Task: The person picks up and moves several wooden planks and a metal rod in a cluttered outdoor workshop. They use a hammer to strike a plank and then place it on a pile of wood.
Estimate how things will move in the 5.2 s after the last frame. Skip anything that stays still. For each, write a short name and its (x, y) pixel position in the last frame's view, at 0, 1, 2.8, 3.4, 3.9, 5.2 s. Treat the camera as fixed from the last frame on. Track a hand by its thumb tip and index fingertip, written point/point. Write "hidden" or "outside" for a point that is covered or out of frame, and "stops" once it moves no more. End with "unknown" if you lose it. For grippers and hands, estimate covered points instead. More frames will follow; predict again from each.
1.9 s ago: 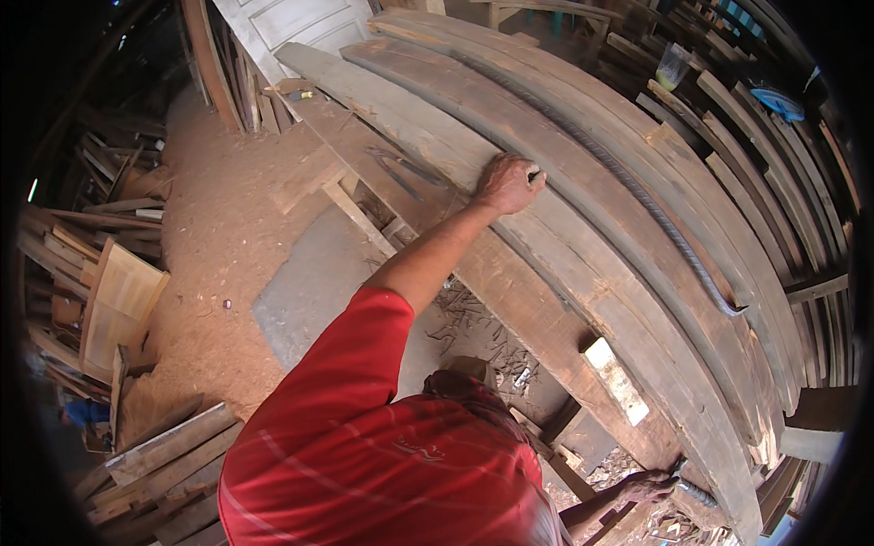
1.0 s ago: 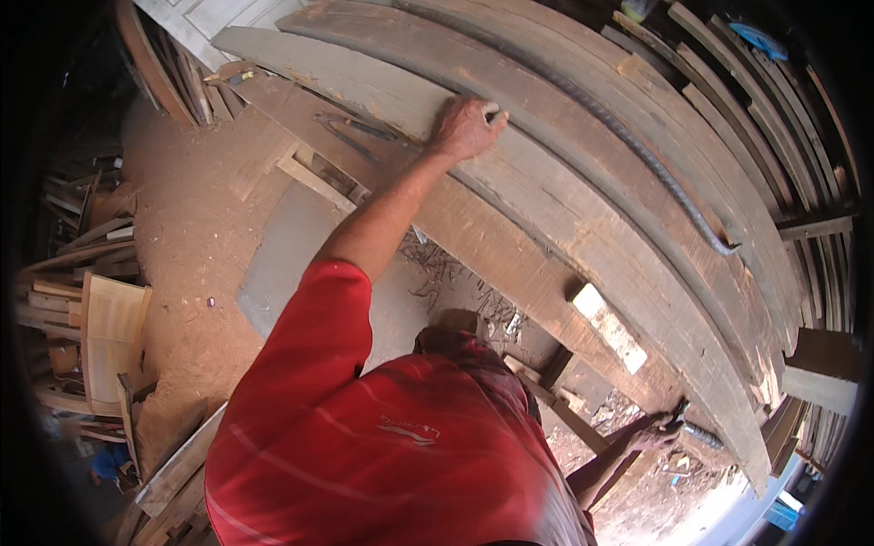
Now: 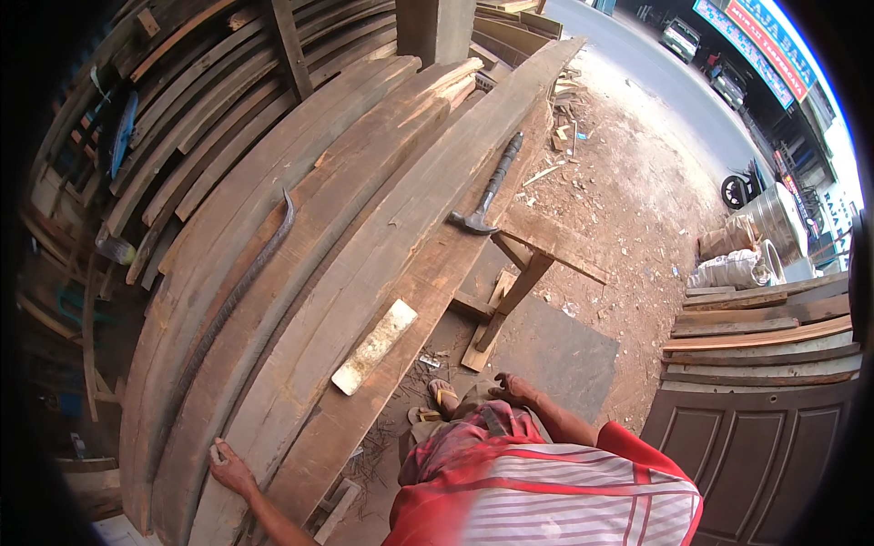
long grey wooden plank: (352, 273) (272, 237) (272, 237) (272, 237) (544, 61) (559, 41)
left hand: (218, 440)/(216, 447) (528, 406)/(512, 391) (627, 201)/(613, 194) (621, 118)/(606, 117) (558, 55)/(537, 65) (566, 55)/(548, 63)
right hand: (490, 388)/(497, 380) (581, 382)/(579, 385) (639, 270)/(639, 276) (654, 192)/(652, 199) (617, 168)/(617, 174) (586, 55)/(566, 49)

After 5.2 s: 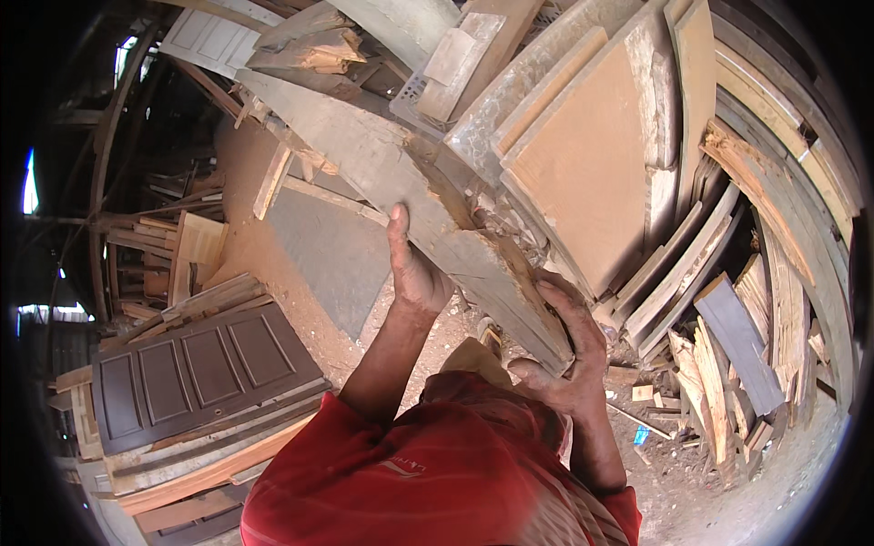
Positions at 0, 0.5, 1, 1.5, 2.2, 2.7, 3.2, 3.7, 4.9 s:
long grey wooden plank: (369, 157) (301, 161) (243, 178) (171, 259) (151, 349) (170, 366) (233, 300) (284, 239) (304, 197)
left hand: (391, 208)/(437, 186) (389, 214)/(439, 190) (329, 226)/(382, 175) (207, 290)/(248, 216) (183, 375)/(193, 339) (215, 397)/(236, 371) (308, 373)/(331, 356) (379, 366)/(402, 351) (426, 370)/(446, 350)
right hand: (501, 368)/(538, 286) (513, 366)/(553, 294) (484, 442)/(580, 311) (253, 533)/(365, 505) (228, 520)/(181, 532) (268, 519)/(243, 521) (376, 462)/(387, 462) (424, 445)/(435, 433) (450, 420)/(471, 393)

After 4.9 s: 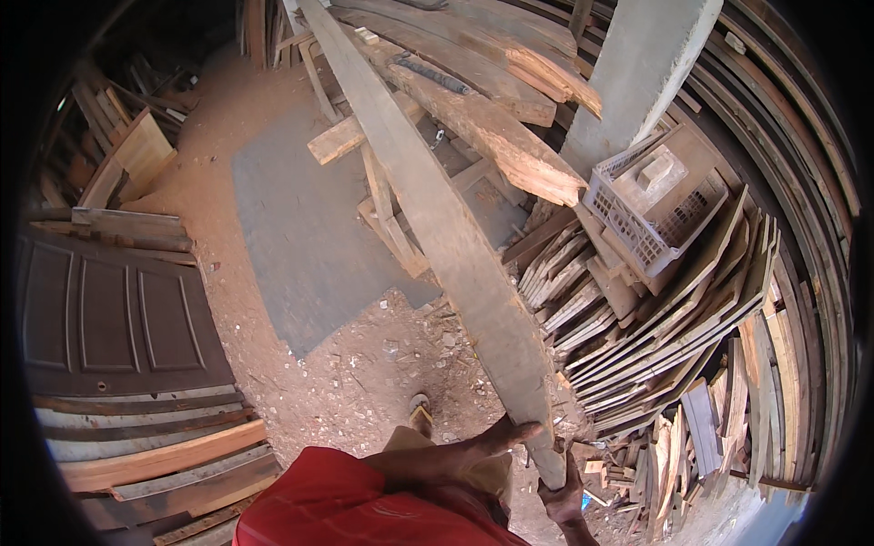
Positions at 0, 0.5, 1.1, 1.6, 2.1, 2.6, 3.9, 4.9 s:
long grey wooden plank: (417, 177) (421, 176) (496, 217) (514, 234) (504, 176) stops
claw hammer: (430, 72) (430, 72) (430, 72) (430, 72) (430, 72) (430, 72) (449, 86) (468, 99)
left hand: (540, 429)/(538, 411) (556, 399)/(534, 373) (590, 373)/(584, 361) (386, 439)/(384, 449) (361, 433)/(361, 443) (364, 367)/(364, 370) (274, 302)/(276, 307) (261, 191)/(261, 198)
right hand: (539, 480)/(568, 452) (560, 454)/(574, 422) (631, 430)/(642, 407) (677, 401)/(646, 401) (499, 481)/(503, 490) (506, 399)/(505, 410) (459, 98)/(482, 91) (467, 108)/(480, 111)

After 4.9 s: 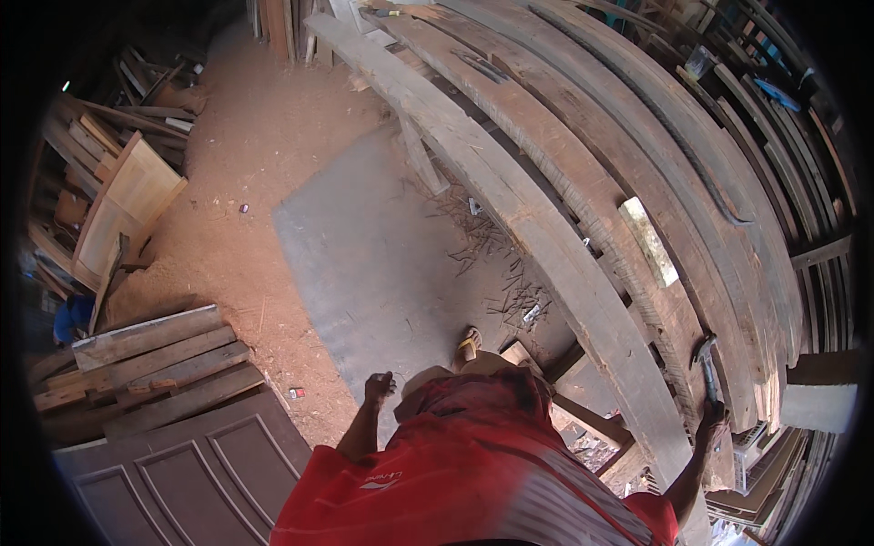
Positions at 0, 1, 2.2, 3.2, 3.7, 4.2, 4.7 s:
long grey wooden plank: (553, 253) (463, 175) (477, 160) (487, 142) (487, 142) (474, 130) (484, 139)
claw hammer: (710, 375) (573, 219) (499, 126) (437, 72) (434, 103) (424, 105) (420, 128)
left hand: (390, 371)/(391, 379) (410, 143)/(431, 153) (432, 114)/(449, 116) (387, 153)/(400, 169) (389, 106)/(393, 110) (401, 76)/(406, 59) (401, 76)/(405, 57)
right hand: (709, 401)/(715, 405) (550, 237)/(550, 269) (467, 141)/(476, 157) (418, 86)/(426, 103) (414, 106)/(423, 125) (398, 111)/(407, 129) (398, 139)/(408, 160)

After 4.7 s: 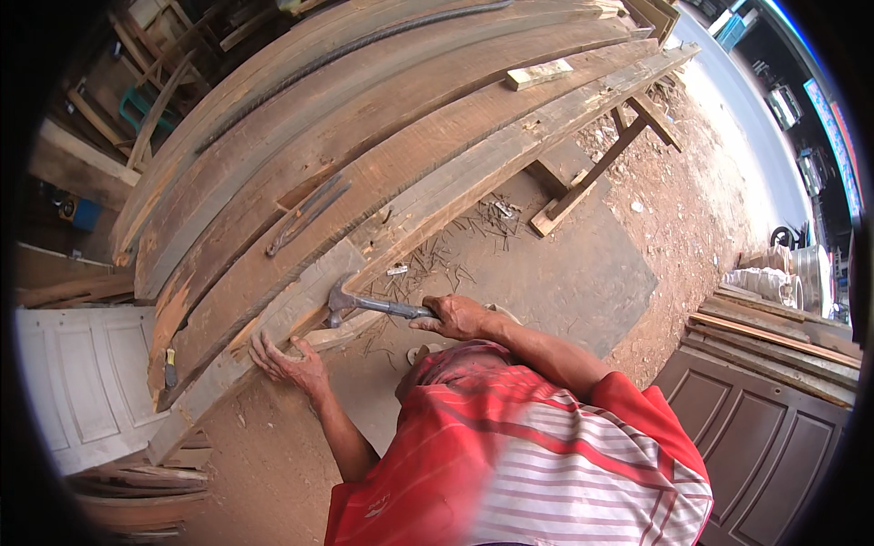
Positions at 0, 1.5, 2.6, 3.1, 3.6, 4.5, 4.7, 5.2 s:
long grey wooden plank: (396, 225) (563, 108) (593, 73) (588, 78) (630, 99) (596, 126) (605, 117) (616, 103)
claw hammer: (380, 306) (582, 324) hidden (678, 276) (663, 241) (666, 203) (670, 204) (707, 153)
left hand: (290, 338)/(262, 332) (587, 132)/(588, 129) (618, 82)/(599, 58) (614, 89)/(600, 64) (636, 106)/(627, 104) (640, 103)/(636, 102) (638, 105)/(634, 104) (627, 103)/(622, 101)
right hand: (415, 326)/(432, 316) (587, 326)/(584, 341) (634, 304)/(628, 318) (672, 270)/(671, 282) (662, 236)/(665, 251) (669, 205)/(675, 214) (674, 204)/(679, 214) (710, 165)/(706, 168)

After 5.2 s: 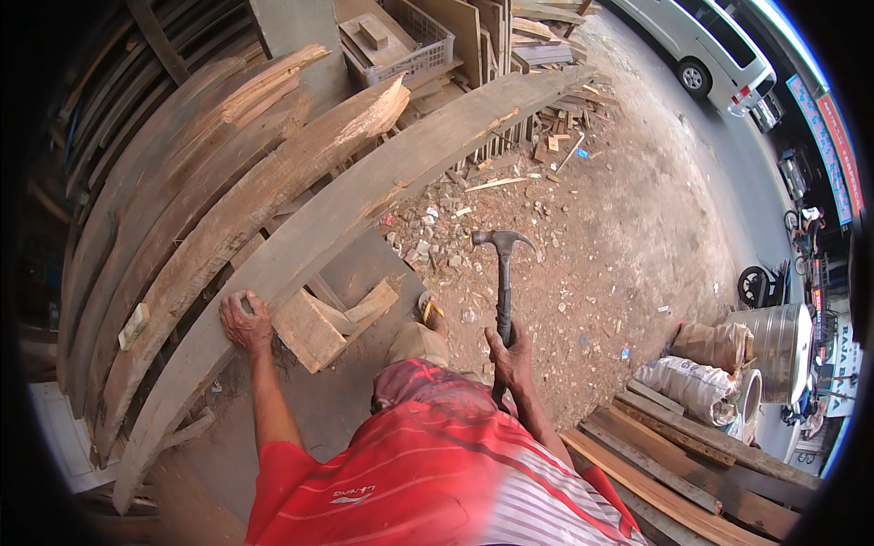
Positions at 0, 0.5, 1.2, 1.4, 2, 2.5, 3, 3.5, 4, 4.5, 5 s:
long grey wooden plank: (280, 266) (315, 242) (430, 140) (430, 140) (450, 129) (437, 127) (393, 170) (387, 184) (410, 167) (420, 162) (432, 170)
claw hammer: (504, 293) (484, 215) (537, 159) (530, 139) (504, 109) (504, 114) (512, 118) (514, 122) (513, 119) (518, 144) (531, 166)
left hand: (248, 293)/(240, 294) (252, 284)/(247, 288) (563, 157)/(560, 165) (543, 135)/(546, 147) (517, 106)/(508, 108) (514, 109)/(506, 111) (519, 118)/(506, 118) (522, 120)/(508, 124) (519, 114)/(508, 120) (518, 131)/(509, 138) (512, 154)/(510, 163)
right hand: (488, 330)/(496, 324) (485, 251)/(491, 254) (573, 189)/(564, 180) (589, 160)/(583, 151) (585, 100)/(563, 80) (583, 98)/(557, 86) (577, 108)/(554, 97) (582, 117)/(560, 108) (590, 113)/(568, 104) (575, 89)/(559, 119) (579, 96)/(556, 122)

